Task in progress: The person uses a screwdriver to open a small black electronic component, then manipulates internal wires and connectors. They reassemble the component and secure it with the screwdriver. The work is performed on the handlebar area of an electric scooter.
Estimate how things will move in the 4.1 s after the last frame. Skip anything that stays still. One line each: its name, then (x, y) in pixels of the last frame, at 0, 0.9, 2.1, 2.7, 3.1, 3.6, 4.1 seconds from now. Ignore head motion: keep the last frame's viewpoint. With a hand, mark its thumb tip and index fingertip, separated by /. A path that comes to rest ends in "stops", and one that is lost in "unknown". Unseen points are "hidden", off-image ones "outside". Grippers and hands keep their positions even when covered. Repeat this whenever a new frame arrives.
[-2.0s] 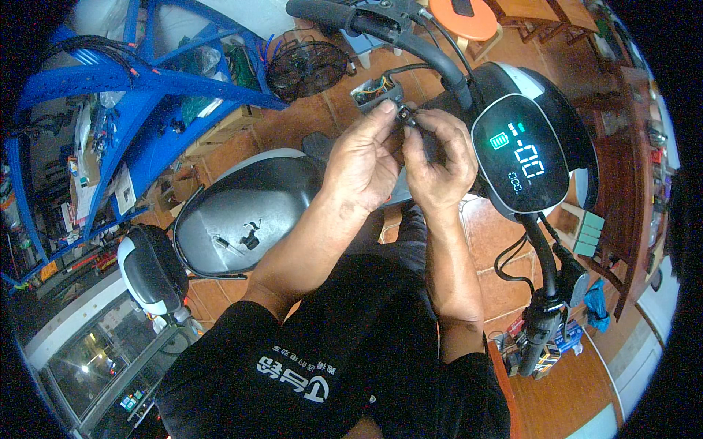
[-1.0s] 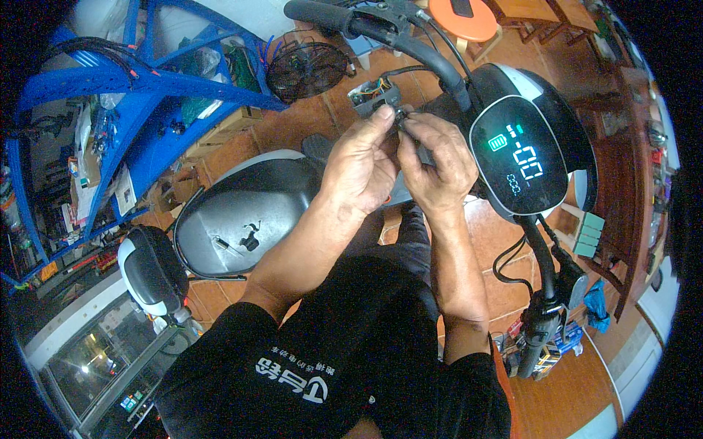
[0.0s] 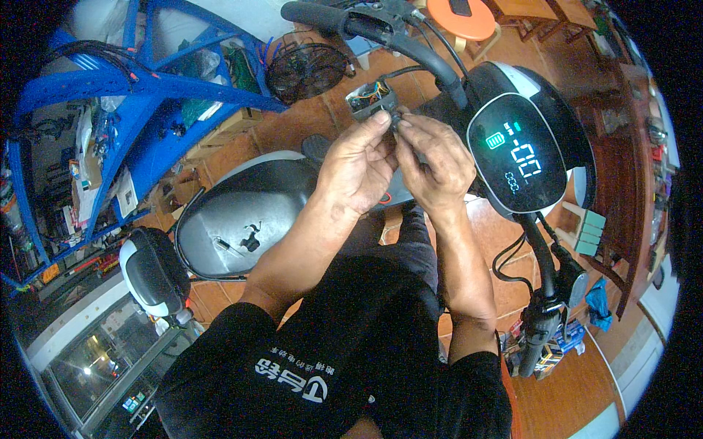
left hand: (374, 117)/(389, 107) (376, 113)/(383, 109) (375, 110)/(393, 107) (367, 110)/(392, 118) (362, 110)/(391, 114) stops

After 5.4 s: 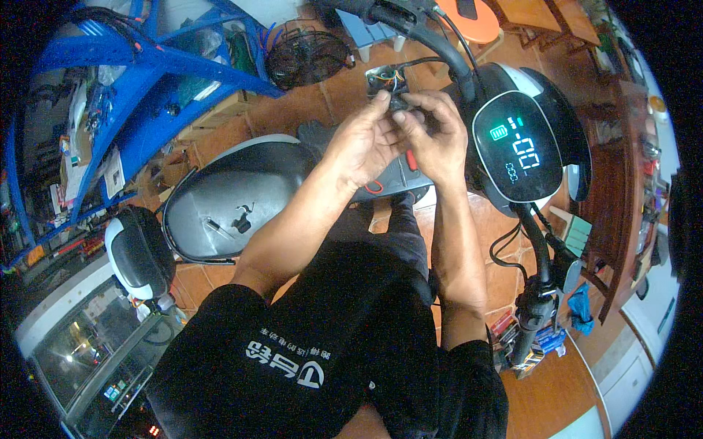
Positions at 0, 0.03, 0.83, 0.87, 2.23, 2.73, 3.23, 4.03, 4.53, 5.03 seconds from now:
left hand: (376, 90)/(404, 101) (376, 91)/(405, 101) (374, 97)/(398, 109) (374, 97)/(398, 108) (372, 90)/(397, 104) (374, 92)/(394, 107) (366, 84)/(395, 99) (369, 93)/(394, 105) stops
right hand: (398, 117)/(407, 100) (398, 117)/(407, 100) (396, 123)/(406, 112) (395, 122)/(405, 111) (510, 305)/(545, 312) (504, 312)/(544, 324) (388, 122)/(402, 108) (384, 119)/(398, 108) (383, 123)/(396, 113) (390, 125)/(396, 115)

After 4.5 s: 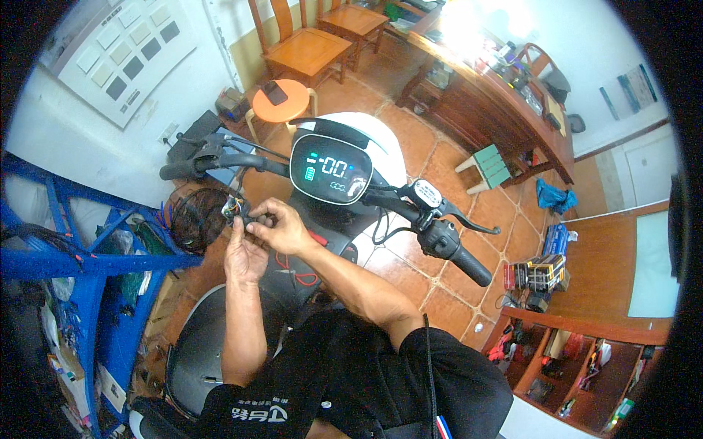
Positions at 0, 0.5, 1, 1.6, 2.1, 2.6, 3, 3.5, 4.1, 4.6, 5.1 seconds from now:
left hand: (234, 219)/(251, 216) (232, 220)/(252, 216) (233, 221)/(251, 215) (235, 221)/(252, 217) (235, 222)/(253, 216) (232, 222)/(252, 217) (233, 222)/(253, 217) (239, 220)/(258, 214) (236, 223)/(232, 195) (226, 214)/(232, 193) (227, 207)/(238, 195)
right hand: (251, 229)/(254, 217) (255, 227)/(254, 218) (253, 228)/(254, 218) (254, 227)/(255, 216) (254, 229)/(255, 219) (252, 229)/(254, 219) (252, 230)/(254, 219) (258, 234)/(259, 217) (265, 214)/(268, 201) (261, 211)/(262, 196) (259, 204)/(262, 192)

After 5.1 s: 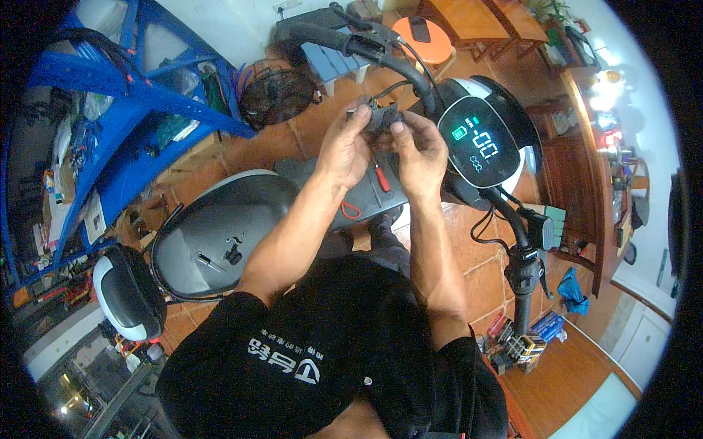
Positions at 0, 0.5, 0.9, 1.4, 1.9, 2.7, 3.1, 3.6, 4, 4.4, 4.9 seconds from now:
black switch housing with coloured wires: (378, 116) (377, 117) (371, 115) (373, 118) (379, 113) (372, 111) (368, 106) (366, 101) (356, 104) (363, 101) (370, 109)
left hand: (363, 106)/(375, 101) (361, 107)/(374, 99) (360, 110)/(367, 99) (357, 107)/(368, 104) (359, 94)/(380, 101) (352, 92)/(375, 99) (347, 87)/(374, 95) (364, 112)/(359, 84) (358, 112)/(354, 83) (355, 105)/(354, 80) (358, 111)/(360, 87)
right hand: (394, 125)/(399, 115) (390, 128)/(398, 115) (387, 134)/(396, 120) (386, 133)/(395, 122) (398, 119)/(399, 114) (385, 120)/(390, 111) (380, 115)/(387, 96) (372, 119)/(380, 98) (367, 110)/(372, 102) (365, 121)/(374, 99) (368, 126)/(381, 106)

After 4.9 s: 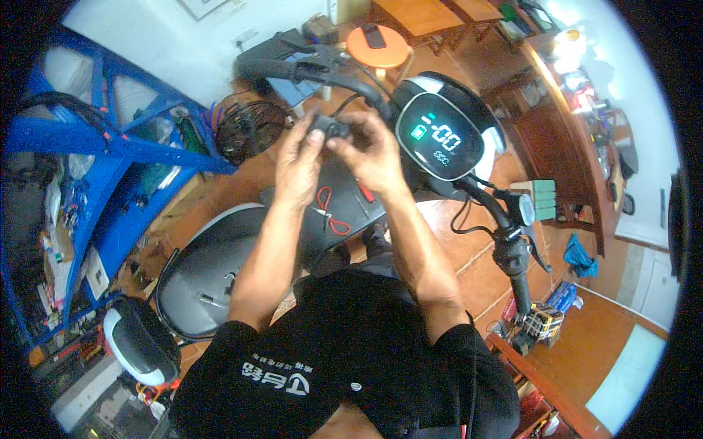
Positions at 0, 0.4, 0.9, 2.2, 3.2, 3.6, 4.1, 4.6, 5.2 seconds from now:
left hand: (318, 133)/(316, 109) (320, 137)/(319, 111) (322, 142)/(303, 108) (312, 113)/(331, 118) (315, 104)/(335, 107) (316, 105)/(336, 106) (318, 125)/(318, 113) (325, 140)/(318, 122) (320, 135)/(322, 122)
right hand: (330, 144)/(339, 123) (336, 142)/(341, 126) (341, 158)/(350, 149) (343, 149)/(354, 134) (344, 136)/(350, 112) (343, 137)/(348, 116) (338, 156)/(343, 136) (336, 160)/(344, 140) (366, 164)/(369, 158)

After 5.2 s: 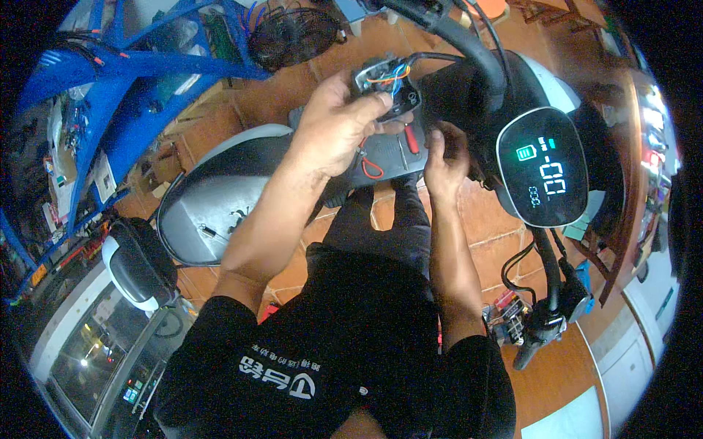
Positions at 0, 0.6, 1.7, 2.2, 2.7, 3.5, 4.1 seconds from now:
black switch housing with coloured wires: (388, 88) (393, 68) (427, 46) (388, 55) (373, 57) stops
silver metal spring with long hook: (209, 232) hidden hidden (358, 207) (459, 115) (437, 97) (436, 89)
left hand: (388, 96)/(394, 74) (380, 67)/(401, 56) (410, 46)/(419, 38) (392, 50)/(413, 43) (372, 56)/(396, 39) (376, 61)/(395, 45) (382, 65)/(400, 53)
right hand: (430, 133)/(436, 125) (402, 163)/(412, 158) (233, 231)/(225, 223) (360, 209)/(360, 195) (448, 110)/(449, 95) (441, 95)/(431, 83) (437, 84)/(419, 80)

